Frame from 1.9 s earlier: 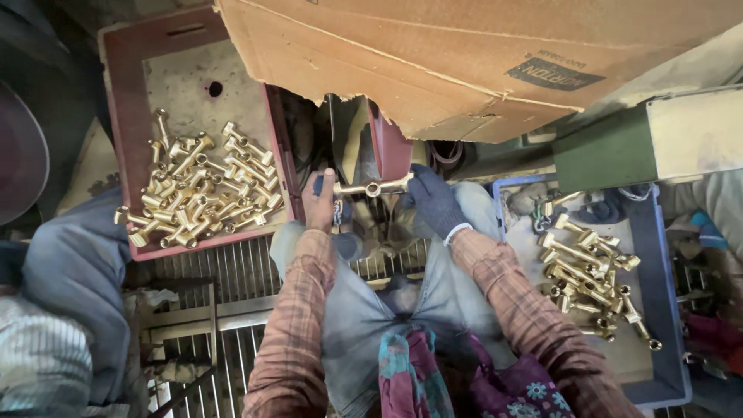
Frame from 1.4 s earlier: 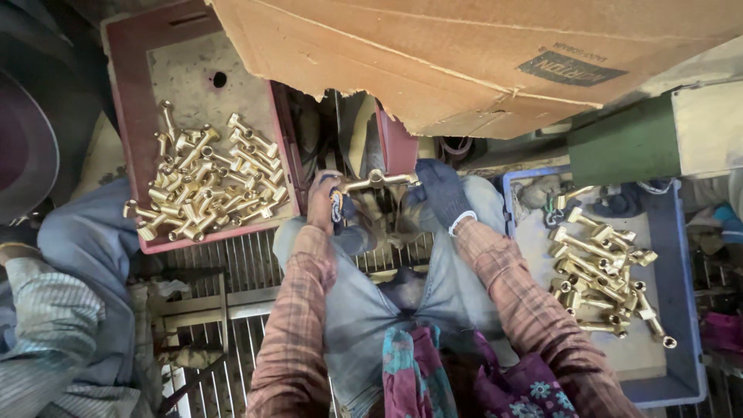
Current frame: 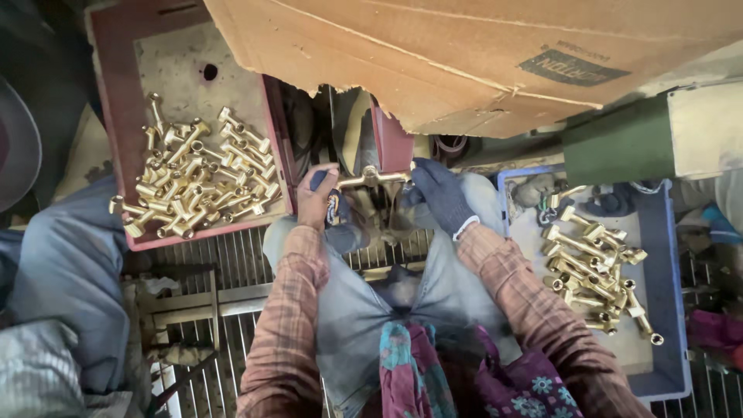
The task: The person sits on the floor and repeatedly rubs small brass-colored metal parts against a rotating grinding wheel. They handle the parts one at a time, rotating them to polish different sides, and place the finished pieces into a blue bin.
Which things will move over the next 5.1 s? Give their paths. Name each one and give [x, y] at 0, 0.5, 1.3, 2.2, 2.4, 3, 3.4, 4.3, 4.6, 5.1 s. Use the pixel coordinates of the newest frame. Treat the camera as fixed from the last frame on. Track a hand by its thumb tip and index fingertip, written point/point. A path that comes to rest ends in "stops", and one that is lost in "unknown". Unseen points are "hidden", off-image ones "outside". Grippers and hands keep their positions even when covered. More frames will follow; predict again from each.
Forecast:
brass T-shaped pipe fitting: [370, 178] [379, 188] [428, 245] [417, 176] [418, 172] [418, 168] [423, 179] [419, 166] [447, 158] [434, 180]
left hand: [336, 169]/[336, 164] [340, 194]/[341, 190] [337, 222]/[327, 214] [365, 165]/[368, 167] [365, 168]/[372, 168] [368, 168]/[377, 174] [366, 179]/[371, 178] [380, 174]/[387, 174] [401, 148]/[400, 132] [417, 134]/[414, 125]
right hand: [415, 172]/[408, 166] [422, 170]/[418, 190] [449, 264]/[448, 243] [441, 169]/[445, 156] [438, 165]/[442, 159] [439, 156]/[442, 169] [448, 177]/[452, 170] [454, 177]/[447, 167] [509, 165]/[498, 143] [470, 184]/[463, 161]

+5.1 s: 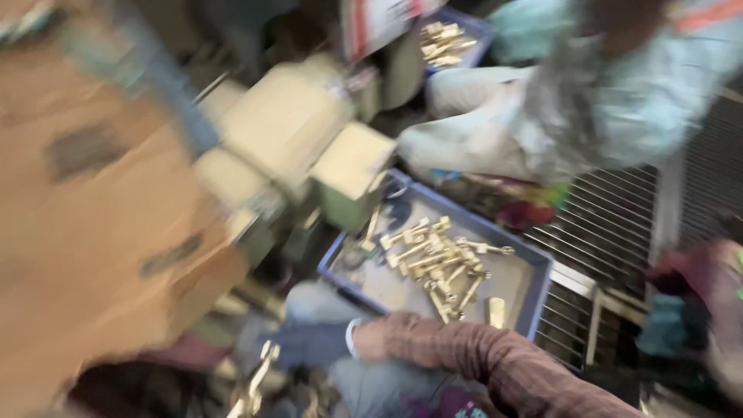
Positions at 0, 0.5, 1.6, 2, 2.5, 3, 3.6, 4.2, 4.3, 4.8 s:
brass T-shaped pipe fitting: [254, 383] [226, 417] outside outside outside [242, 413] [247, 382] [246, 383] [247, 381] [254, 392]
left hand: [206, 373]/[202, 366] outside outside outside outside outside outside/[216, 417] [219, 413]/[227, 414] [221, 414]/[232, 408] outside
right hand: [278, 357]/[260, 347] [259, 381]/[243, 362] [235, 377]/[240, 388] [256, 381]/[243, 379] [227, 373]/[237, 383] [254, 387]/[252, 382] [254, 361]/[249, 349] [243, 363]/[259, 363] [247, 359]/[259, 362] [270, 372]/[259, 357]

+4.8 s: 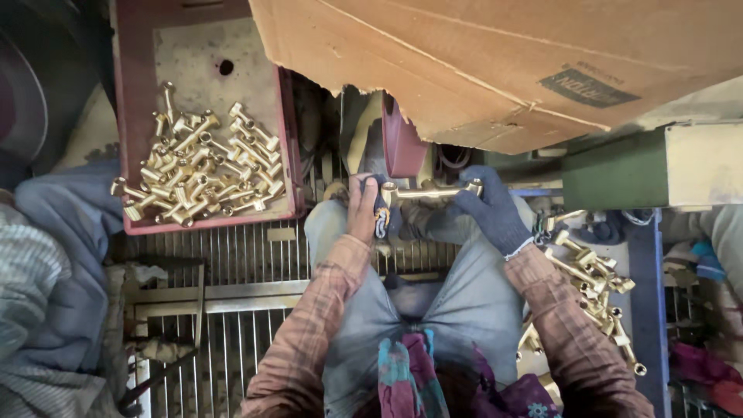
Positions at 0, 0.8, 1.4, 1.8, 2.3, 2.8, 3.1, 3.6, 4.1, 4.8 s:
brass T-shaped pipe fitting: [430, 194] [404, 180] [367, 189] [375, 188] [379, 184] [382, 185] [385, 189] [385, 184] [311, 182] [257, 137]
left hand: [370, 185]/[373, 183] [365, 179]/[370, 186] [374, 170]/[366, 157] [346, 179]/[337, 172] [352, 165]/[352, 169] [347, 169]/[353, 182] [349, 177]/[346, 166] [350, 167]/[351, 163] [310, 165]/[294, 153] [357, 231]/[328, 228]
right hand: [462, 199]/[465, 180] [458, 205]/[461, 205] [449, 197]/[444, 177] [425, 186]/[422, 171] [431, 168]/[421, 169] [432, 180]/[426, 170] [437, 186]/[433, 168] [432, 169]/[425, 170] [477, 209]/[464, 213] [544, 336]/[560, 340]

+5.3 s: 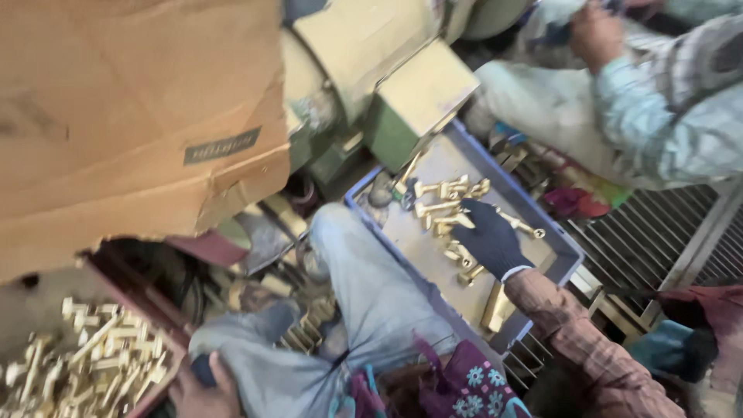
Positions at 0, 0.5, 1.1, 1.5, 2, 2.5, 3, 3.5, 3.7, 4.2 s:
brass T-shaped pipe fitting: [462, 218] [336, 239] [254, 303] [256, 287] [258, 274] [258, 274] [253, 277] [255, 276] [258, 272] [263, 282]
left hand: [218, 349]/[187, 354] [202, 293]/[175, 292] [197, 337]/[205, 321] [206, 319]/[215, 313] [208, 306]/[221, 295] [209, 301]/[214, 297] [216, 302]/[223, 296] [227, 300]/[241, 295] [229, 297]/[244, 293] [213, 318]/[216, 311]
right hand: [457, 227]/[462, 203] [358, 240]/[355, 220] [278, 285]/[266, 270] [274, 275]/[269, 259] [270, 265]/[265, 251] [264, 261]/[261, 246] [261, 259]/[264, 253] [260, 255]/[268, 259] [264, 250]/[269, 254] [284, 266]/[275, 247]

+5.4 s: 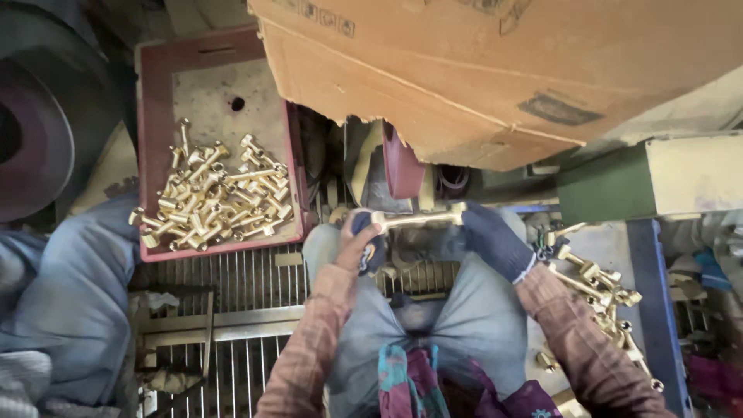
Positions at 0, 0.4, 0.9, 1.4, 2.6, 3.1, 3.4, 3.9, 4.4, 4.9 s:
brass T-shaped pipe fitting: [419, 218] [387, 212] [384, 207] [384, 206] [391, 213] [383, 203] [387, 206] [419, 227] [422, 209] [420, 207]
left hand: [376, 222]/[372, 214] [344, 205]/[342, 200] [338, 192]/[344, 195] [341, 202]/[347, 198] [352, 212]/[347, 205] [343, 195]/[351, 197] [347, 198]/[353, 204] [369, 208]/[379, 205] [370, 193]/[375, 198] [369, 192]/[375, 197]
right hand: [461, 214]/[450, 206] [430, 220]/[431, 194] [418, 207]/[421, 190] [422, 199]/[417, 191] [435, 215]/[429, 196] [421, 195]/[416, 204] [422, 201]/[420, 209] [449, 224]/[451, 215] [448, 209]/[451, 193] [443, 202]/[446, 191]

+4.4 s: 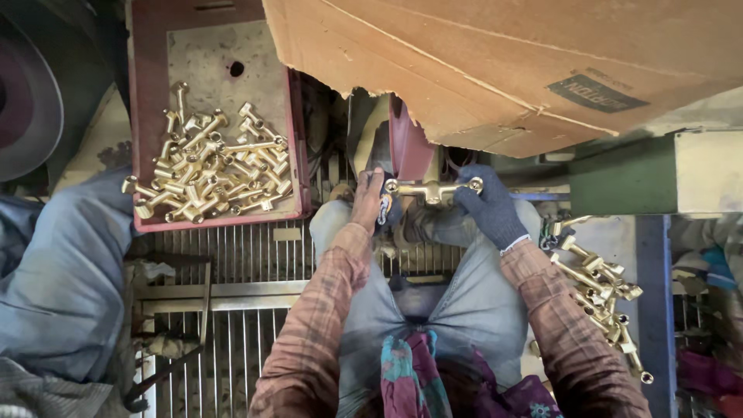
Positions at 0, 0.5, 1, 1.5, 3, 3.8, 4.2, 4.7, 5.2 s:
brass T-shaped pipe fitting: [432, 190] [430, 188] [429, 183] [425, 181] [424, 181] [407, 211] [396, 186] stops
left hand: [378, 171]/[383, 176] [376, 170]/[382, 176] [379, 173]/[385, 174] [380, 175]/[384, 180] [380, 174]/[388, 180] [357, 192]/[359, 188] [349, 169]/[350, 169] [346, 161]/[353, 174] [350, 165]/[356, 172]
right hand: [460, 192]/[465, 175] [455, 185]/[459, 173] [453, 176]/[452, 174] [453, 170]/[451, 184] [451, 174]/[453, 188] [448, 213]/[449, 183] [435, 188]/[438, 161] [430, 184]/[432, 169] [431, 182]/[425, 173]

